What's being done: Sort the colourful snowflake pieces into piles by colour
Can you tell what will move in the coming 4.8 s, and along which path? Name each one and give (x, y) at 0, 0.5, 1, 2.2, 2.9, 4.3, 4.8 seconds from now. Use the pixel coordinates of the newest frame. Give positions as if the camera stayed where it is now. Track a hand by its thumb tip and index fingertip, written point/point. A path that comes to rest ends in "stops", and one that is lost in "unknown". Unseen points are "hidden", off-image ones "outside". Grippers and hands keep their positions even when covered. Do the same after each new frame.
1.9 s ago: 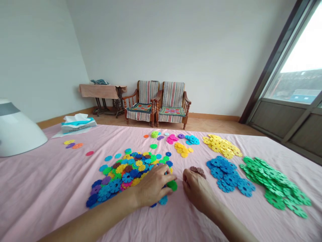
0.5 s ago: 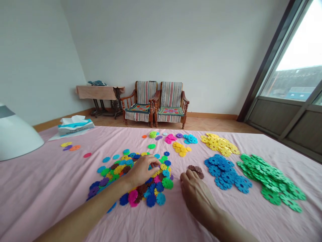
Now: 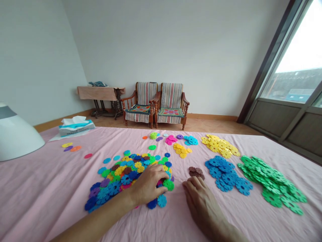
left hand: (166, 190)/(170, 184) (163, 182)/(167, 181) (151, 143)/(149, 141) (142, 160)/(142, 162) (143, 160)/(146, 158) (168, 136)/(166, 135) (155, 159)/(157, 158)

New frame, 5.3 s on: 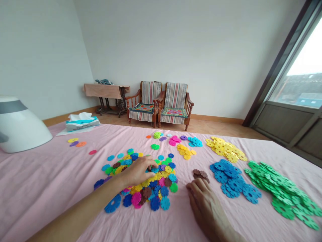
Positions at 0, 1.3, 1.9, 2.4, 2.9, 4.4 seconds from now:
left hand: (153, 174)/(159, 170) (140, 175)/(145, 173) (147, 163)/(151, 164) (151, 143)/(153, 138) unknown
right hand: (193, 191)/(189, 198) (192, 191)/(189, 198) (190, 188)/(187, 194) (170, 139)/(166, 137) (163, 136)/(160, 133) (164, 135)/(159, 133)

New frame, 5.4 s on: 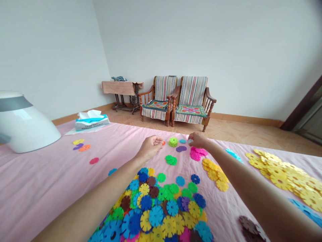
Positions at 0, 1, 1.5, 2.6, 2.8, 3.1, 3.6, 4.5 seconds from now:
small white snowflake piece: (190, 141) (194, 147) stops
heap of mixed-colour snowflake pieces: (155, 212) (155, 212) (155, 212) (149, 221) (147, 221) (147, 220) (154, 226) (154, 233)
left hand: (162, 146)/(164, 142) (152, 198)/(161, 199) outside (138, 199)/(149, 198) outside outside (148, 215)/(154, 225) (150, 216)/(155, 224)
right hand: (191, 144)/(188, 142) outside/(188, 219) outside outside outside outside (199, 224)/(186, 219) outside/(194, 228)

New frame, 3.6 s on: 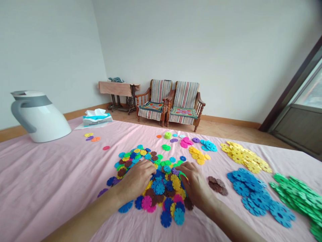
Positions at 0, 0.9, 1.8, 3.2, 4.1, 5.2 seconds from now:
left hand: (151, 174)/(155, 180) (153, 174)/(156, 179) (151, 168)/(155, 171) (145, 168)/(152, 172) (152, 171)/(158, 164) (154, 168)/(158, 169)
right hand: (182, 175)/(175, 175) (186, 186)/(179, 179) (177, 143)/(175, 143) (190, 174)/(181, 173) stops

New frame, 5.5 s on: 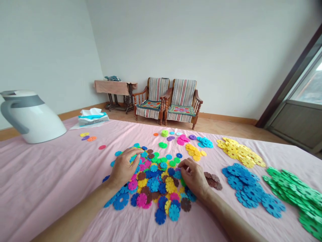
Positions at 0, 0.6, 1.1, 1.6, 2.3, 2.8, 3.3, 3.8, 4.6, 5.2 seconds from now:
yellow snowflake piece: hidden (169, 184) (198, 152) stops
large blue snowflake piece: hidden hidden hidden hidden hidden (153, 169) (166, 187) (229, 164) (231, 172) (231, 172)
heap of mixed-colour snowflake pieces: (150, 180) (147, 181) (147, 181) (147, 181) (147, 181) (147, 181) (147, 181) (147, 181) (147, 181) (143, 181)
left hand: (140, 155)/(145, 153) (132, 150)/(137, 148) (131, 149)/(134, 148) (135, 154)/(138, 153) (138, 164)/(133, 172) (151, 163)/(148, 171) (164, 183)/(163, 187) (157, 168)/(156, 174) (147, 158)/(147, 159) (138, 154)/(140, 155)
right hand: (183, 169)/(178, 170) (175, 188)/(173, 188) (201, 151)/(199, 151) (196, 157)/(193, 156) (184, 177)/(179, 179) (183, 177)/(177, 178) (171, 182)/(170, 186) (230, 160)/(228, 163) (197, 167)/(191, 168) (170, 195)/(163, 182)

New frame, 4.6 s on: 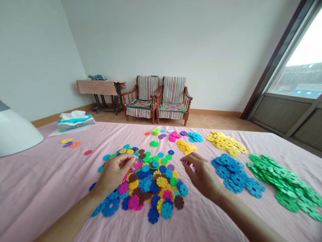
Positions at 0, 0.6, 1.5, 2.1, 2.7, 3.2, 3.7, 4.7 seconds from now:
purple snowflake piece: hidden hidden hidden hidden hidden (109, 187) (136, 171) hidden
heap of mixed-colour snowflake pieces: (144, 180) (134, 183) (140, 176) (144, 169) stops
left hand: (137, 160)/(138, 161) (128, 156)/(130, 157) (132, 203)/(143, 165) (147, 156)/(152, 151) (137, 169)/(138, 162) (105, 193)/(111, 187) (126, 182)/(127, 181) (150, 160)/(152, 162)
right hand: (187, 163)/(182, 164) (163, 193)/(155, 182) (167, 188)/(159, 180) (168, 187)/(161, 179) (167, 187)/(160, 180) (167, 186)/(160, 180) (167, 187)/(160, 181) (166, 191)/(158, 187)

